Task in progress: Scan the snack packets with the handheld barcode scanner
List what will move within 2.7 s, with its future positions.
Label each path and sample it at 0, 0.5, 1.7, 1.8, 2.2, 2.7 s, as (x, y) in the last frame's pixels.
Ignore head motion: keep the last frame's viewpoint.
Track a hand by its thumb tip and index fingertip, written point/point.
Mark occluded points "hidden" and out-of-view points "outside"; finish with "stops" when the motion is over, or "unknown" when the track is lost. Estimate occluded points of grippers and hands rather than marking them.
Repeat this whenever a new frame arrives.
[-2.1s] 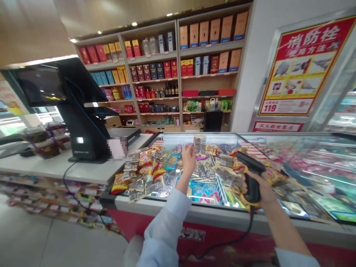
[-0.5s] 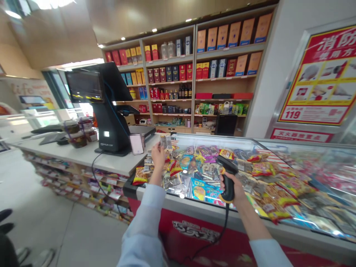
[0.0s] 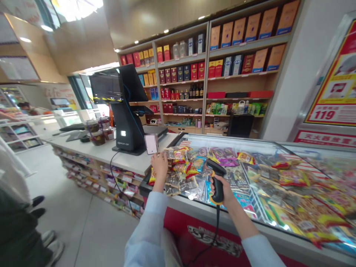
black and yellow barcode scanner: (217, 180) (207, 185) stops
left hand: (165, 154)/(163, 152) (176, 170)/(174, 163) (184, 176)/(185, 168) stops
right hand: (211, 176)/(210, 178) (202, 180)/(204, 184) stops

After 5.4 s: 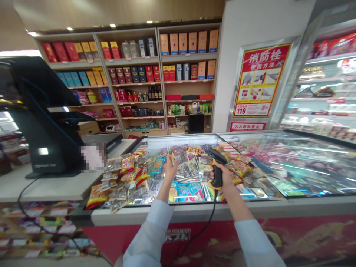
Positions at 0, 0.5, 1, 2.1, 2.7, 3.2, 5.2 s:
black and yellow barcode scanner: (217, 166) (202, 176) (202, 178) (187, 176) (174, 181) (174, 182) (248, 179)
small clear packet of dark snack: (172, 156) (167, 159) (173, 160) (124, 166) (130, 186) (136, 186) hidden
left hand: (176, 161)/(173, 157) (170, 161)/(169, 159) (173, 162)/(171, 160) (125, 171)/(114, 166) (126, 187)/(126, 182) (128, 183)/(128, 181) (211, 174)/(201, 171)
right hand: (214, 163)/(214, 166) (199, 172)/(199, 174) (199, 173)/(199, 176) (183, 173)/(184, 176) (170, 178)/(171, 181) (169, 179)/(170, 181) (245, 176)/(244, 178)

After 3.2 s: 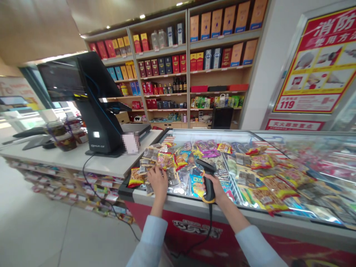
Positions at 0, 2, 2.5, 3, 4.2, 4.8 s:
black and yellow barcode scanner: (209, 178) (314, 193) (306, 193) hidden (236, 185) (237, 186)
small clear packet of dark snack: hidden (247, 176) (245, 178) (233, 164) (200, 161) (201, 163)
left hand: (162, 171)/(161, 169) (252, 176)/(238, 171) (251, 184)/(236, 175) (238, 173)/(229, 164) (201, 167)/(195, 160) (201, 168)/(196, 160)
right hand: (204, 174)/(203, 176) (309, 188)/(304, 190) (298, 187)/(298, 190) unknown

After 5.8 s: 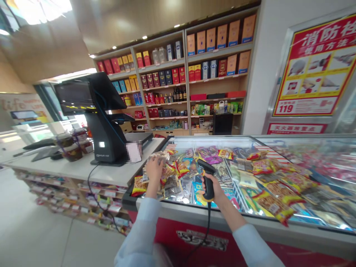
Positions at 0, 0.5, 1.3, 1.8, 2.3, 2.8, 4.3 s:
black and yellow barcode scanner: (208, 178) (201, 183) (217, 181) (292, 181) (316, 195) (315, 196) (270, 184)
left hand: (162, 160)/(160, 156) (164, 169)/(160, 161) (179, 173)/(175, 164) (231, 178)/(227, 166) (278, 208)/(267, 186) (292, 236)/(280, 197) unknown
right hand: (204, 174)/(204, 177) (196, 179)/(197, 183) (213, 176)/(211, 178) (286, 176)/(284, 179) (309, 187)/(307, 193) (309, 188)/(307, 193) (265, 178)/(263, 180)

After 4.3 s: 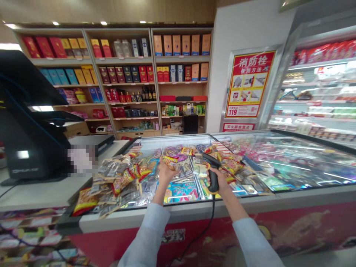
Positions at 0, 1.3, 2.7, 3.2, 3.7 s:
black and yellow barcode scanner: (212, 172) (193, 180) (192, 179) (186, 171) (157, 171)
yellow and red snack packet: hidden (164, 164) hidden (156, 160) (114, 161)
right hand: (209, 168)/(209, 170) (187, 177)/(189, 181) (184, 178)/(187, 182) (181, 168)/(182, 171) (152, 168)/(153, 171)

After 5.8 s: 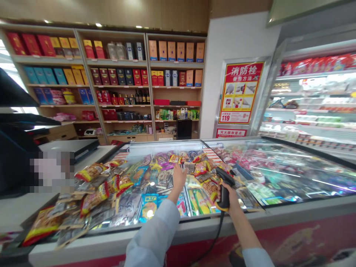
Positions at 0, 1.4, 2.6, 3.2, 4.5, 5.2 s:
black and yellow barcode scanner: (224, 188) (224, 189) (164, 202) (166, 201) (138, 176) (139, 178)
small clear packet of dark snack: (189, 168) (189, 166) (131, 184) (129, 185) (67, 177) (69, 182)
left hand: (186, 169)/(180, 162) (189, 172)/(186, 166) (132, 189)/(129, 181) (130, 189)/(126, 180) (61, 178)/(61, 172) (66, 177)/(63, 170)
right hand: (221, 181)/(220, 187) (219, 184)/(219, 190) (157, 198)/(159, 200) (159, 197)/(162, 202) (133, 174)/(135, 177) (136, 175)/(136, 177)

